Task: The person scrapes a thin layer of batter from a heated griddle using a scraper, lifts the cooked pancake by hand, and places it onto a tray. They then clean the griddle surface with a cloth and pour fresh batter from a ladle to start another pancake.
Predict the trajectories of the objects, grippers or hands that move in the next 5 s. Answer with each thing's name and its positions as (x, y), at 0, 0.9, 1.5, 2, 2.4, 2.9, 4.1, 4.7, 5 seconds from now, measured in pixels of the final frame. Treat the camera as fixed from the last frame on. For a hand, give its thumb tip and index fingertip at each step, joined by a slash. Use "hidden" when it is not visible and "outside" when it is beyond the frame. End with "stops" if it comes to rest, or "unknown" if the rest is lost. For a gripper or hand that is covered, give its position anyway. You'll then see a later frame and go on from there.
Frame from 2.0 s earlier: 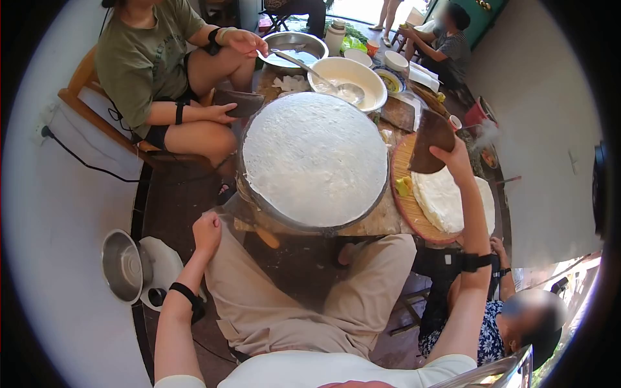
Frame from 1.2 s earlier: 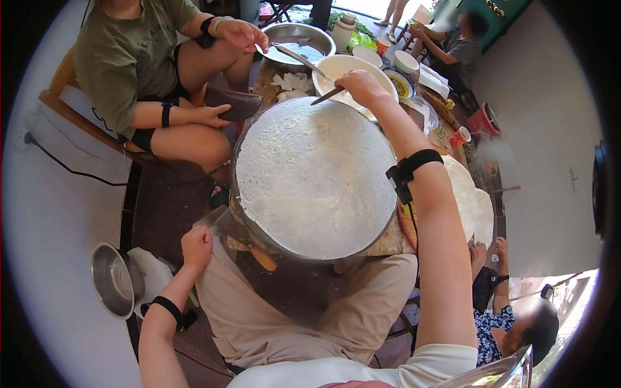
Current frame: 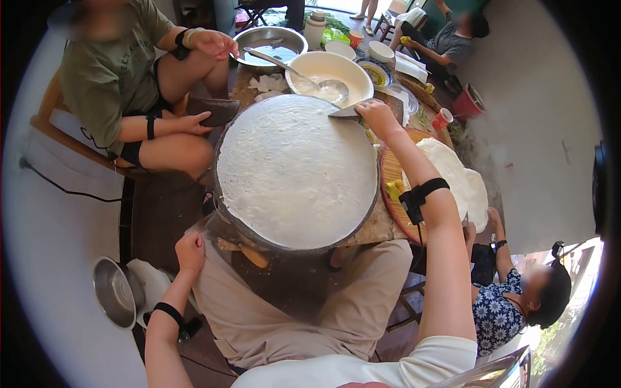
dark brown scraper: (354, 111) (391, 183) (381, 217) (360, 249) (332, 263) (273, 280) (256, 252) (305, 229) (282, 214)
right hand: (367, 115)/(359, 110) (394, 193)/(394, 183) (380, 227)/(384, 214) (357, 260)/(362, 248) (326, 271)/(328, 260) (266, 288)/(266, 287) (240, 243)/(238, 232) (310, 231)/(313, 223) (283, 216)/(286, 205)

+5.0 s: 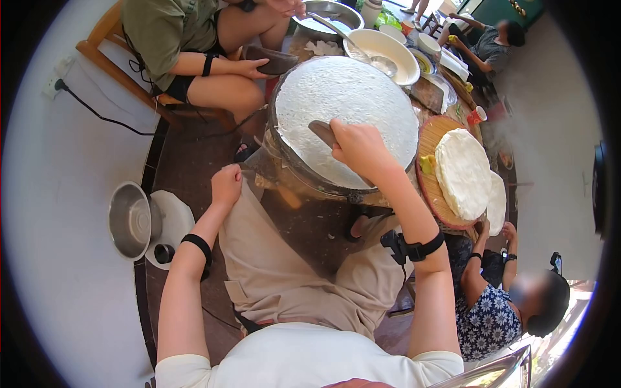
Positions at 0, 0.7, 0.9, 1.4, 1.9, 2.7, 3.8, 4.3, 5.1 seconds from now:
dark brown scraper: (336, 143) (352, 160) (351, 160) (342, 163) (328, 193) (348, 172) (325, 178) (324, 199) (325, 160)
right hand: (336, 145)/(341, 135) (359, 168)/(363, 159) (357, 168)/(362, 161) (350, 172)/(355, 162) (323, 199)/(323, 197) (348, 170)/(358, 162) (332, 182)/(331, 179) (322, 207)/(333, 198) (326, 164)/(333, 156)

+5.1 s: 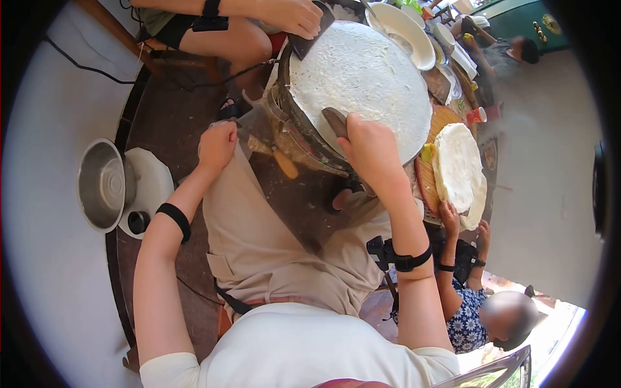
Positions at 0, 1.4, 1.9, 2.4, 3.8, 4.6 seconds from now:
dark brown scraper: (344, 135) (367, 150) (338, 126) (325, 136) (337, 154) (440, 154)
right hand: (344, 140)/(354, 133) (363, 139)/(378, 134) (333, 132)/(346, 123) (321, 139)/(331, 134) (343, 170)/(343, 170) (436, 166)/(445, 166)

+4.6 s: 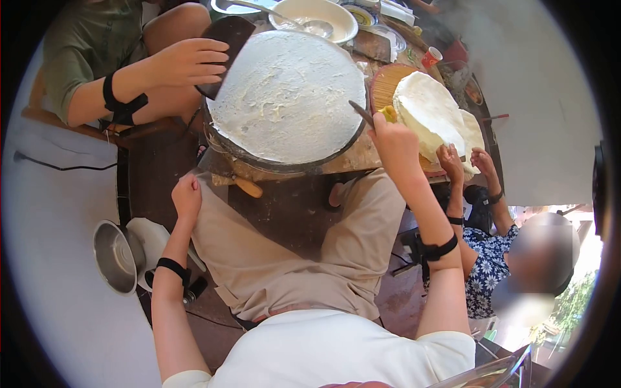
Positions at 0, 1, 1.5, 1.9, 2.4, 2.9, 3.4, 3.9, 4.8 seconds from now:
dark brown scraper: (369, 118) (385, 128) (319, 125) (301, 65) (348, 84) (363, 144) (312, 199) (348, 92) (228, 128)
left hand: (194, 182)/(192, 188) (196, 186)/(194, 191) (281, 178)/(269, 168) (285, 75)/(279, 73) (337, 93)/(335, 87) (339, 152)/(345, 146) (287, 206)/(291, 196) (334, 81)/(334, 81) (198, 141)/(205, 125)
right hand: (371, 132)/(379, 128) (391, 139)/(392, 138) (315, 139)/(315, 137) (317, 63)/(311, 64) (362, 81)/(359, 80) (368, 151)/(369, 147) (322, 207)/(322, 206) (339, 103)/(339, 97) (239, 138)/(235, 137)

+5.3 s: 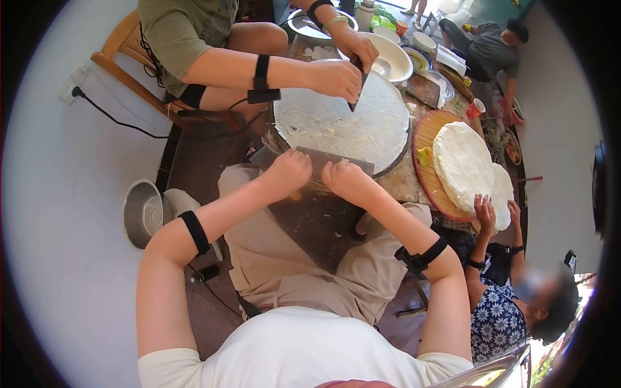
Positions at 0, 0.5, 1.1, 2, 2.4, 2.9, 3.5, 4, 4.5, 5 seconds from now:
dark brown scraper: (322, 164) (383, 174) (390, 113) (327, 101) (333, 135) (375, 173) (382, 187) (371, 153) (354, 103) (367, 145)
left hand: (300, 173)/(305, 158) (364, 190)/(364, 188) (376, 131)/(378, 130) (317, 105)/(316, 103) (316, 140)/(323, 137) (358, 188)/(361, 181) (364, 201)/(368, 191) (354, 165)/(359, 155) (339, 110)/(341, 106) (349, 161)/(353, 151)
right hand: (335, 175)/(332, 165) (397, 184)/(392, 171) (397, 119)/(395, 115) (348, 107)/(340, 103) (357, 142)/(349, 136) (391, 180)/(391, 175) (394, 191)/(392, 182) (380, 162)/(381, 155) (367, 107)/(365, 106) (381, 154)/(379, 146)

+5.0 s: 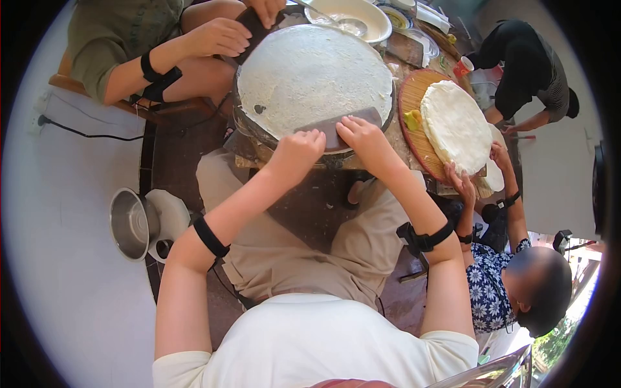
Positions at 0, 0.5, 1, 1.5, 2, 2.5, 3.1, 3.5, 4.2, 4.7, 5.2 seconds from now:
dark brown scraper: (333, 131) (370, 160) (373, 142) (370, 134) (358, 101) (318, 49) (327, 131) (356, 124) (375, 76) (340, 50) (330, 128)
left hand: (313, 150)/(317, 138) (353, 186)/(354, 186) (355, 170)/(358, 168) (353, 158)/(353, 158) (347, 120)/(342, 117) (305, 58)/(310, 52) (300, 143)/(311, 130) (334, 143)/(336, 136) (361, 93)/(364, 93) (324, 53)/(327, 50) (305, 135)/(316, 123)
right hand: (350, 140)/(346, 132) (383, 165)/(375, 153) (386, 149)/(378, 140) (380, 138)/(376, 132) (371, 100)/(362, 96) (334, 56)/(331, 53) (341, 143)/(335, 124) (369, 127)/(367, 121) (386, 78)/(378, 71) (361, 51)/(352, 48) (349, 141)/(346, 133)

